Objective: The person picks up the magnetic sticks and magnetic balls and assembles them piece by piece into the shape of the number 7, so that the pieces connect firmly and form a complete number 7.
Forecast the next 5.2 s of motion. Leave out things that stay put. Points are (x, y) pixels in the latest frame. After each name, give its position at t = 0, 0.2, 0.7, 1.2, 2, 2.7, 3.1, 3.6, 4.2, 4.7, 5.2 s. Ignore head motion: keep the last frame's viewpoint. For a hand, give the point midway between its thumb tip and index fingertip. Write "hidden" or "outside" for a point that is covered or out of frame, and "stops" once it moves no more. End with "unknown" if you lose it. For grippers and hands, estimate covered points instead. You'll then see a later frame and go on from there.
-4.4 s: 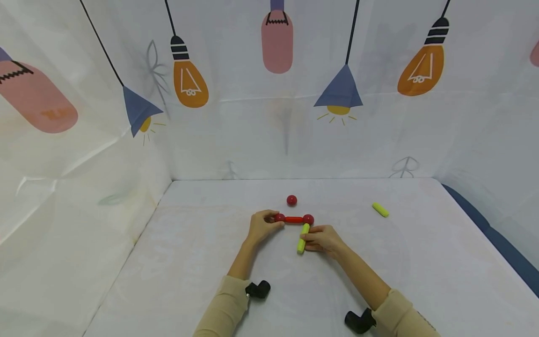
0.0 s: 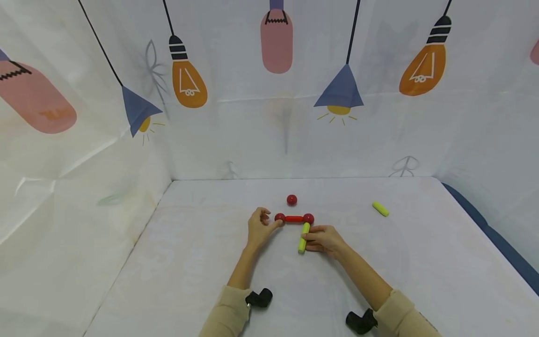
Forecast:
left hand: (277, 220) (282, 224) (301, 231) (305, 233) stops
right hand: (307, 236) (307, 236) (307, 236) (307, 237) (309, 239) (328, 234) (359, 219) (384, 210) (388, 213) stops

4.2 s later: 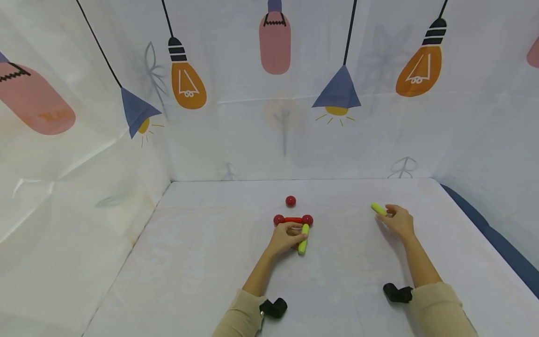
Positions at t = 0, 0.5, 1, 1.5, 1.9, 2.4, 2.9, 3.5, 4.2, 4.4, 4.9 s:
short yellow magnetic stick: (380, 210) (379, 210) (380, 211) (380, 210) (376, 211) (358, 225) (345, 234) (332, 244) (321, 253) (316, 256) (310, 260)
right hand: (387, 213) (383, 213) (386, 215) (383, 211) (381, 214) (365, 224) (348, 233) (334, 244) (323, 252) (317, 255) (310, 259)

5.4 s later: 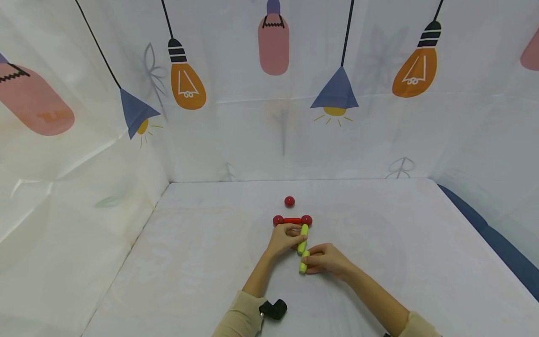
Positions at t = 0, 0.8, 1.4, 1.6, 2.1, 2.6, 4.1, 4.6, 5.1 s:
short yellow magnetic stick: (304, 262) (297, 267) (297, 265) (298, 265) (300, 266) (314, 259) (330, 237) (328, 237) (321, 243)

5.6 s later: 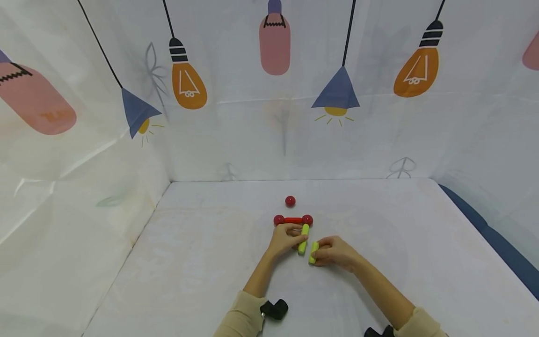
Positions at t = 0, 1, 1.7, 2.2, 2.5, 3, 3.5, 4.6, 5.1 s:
short yellow magnetic stick: (314, 253) (300, 266) stops
left hand: (306, 235) (306, 235) (306, 234) (306, 235) (306, 235) (306, 235) (292, 218) (290, 199) (294, 200)
right hand: (314, 255) (301, 271) (295, 268) (297, 264) stops

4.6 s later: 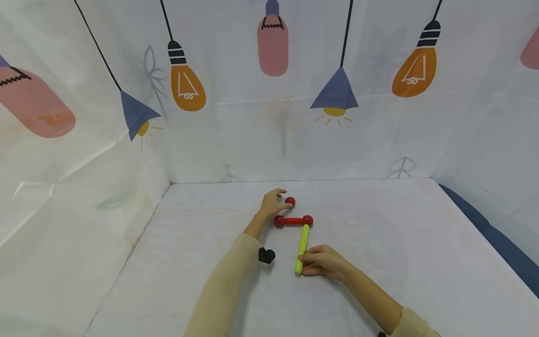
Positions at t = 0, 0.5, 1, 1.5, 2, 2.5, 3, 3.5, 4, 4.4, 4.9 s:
long yellow magnetic stick: (304, 239) (304, 239) (304, 239) (304, 239) (304, 239) (303, 237) (303, 235) (302, 232) (303, 228) stops
short yellow magnetic stick: (300, 263) (299, 263) (300, 263) (300, 263) (300, 263) (299, 261) (299, 258) (299, 254) (299, 251) stops
red magnetic ball: (290, 202) (289, 202) (281, 199) (271, 204) (263, 211) (269, 218) (275, 230) (282, 244) (285, 250) (288, 254) (290, 259)
left hand: (290, 200) (294, 201) (284, 199) (274, 203) (266, 211) (272, 219) (278, 233) (284, 246) (289, 254) (292, 258) (294, 264)
right hand: (300, 262) (301, 262) (300, 262) (301, 262) (301, 261) (300, 259) (300, 256) (299, 252) (299, 248) stops

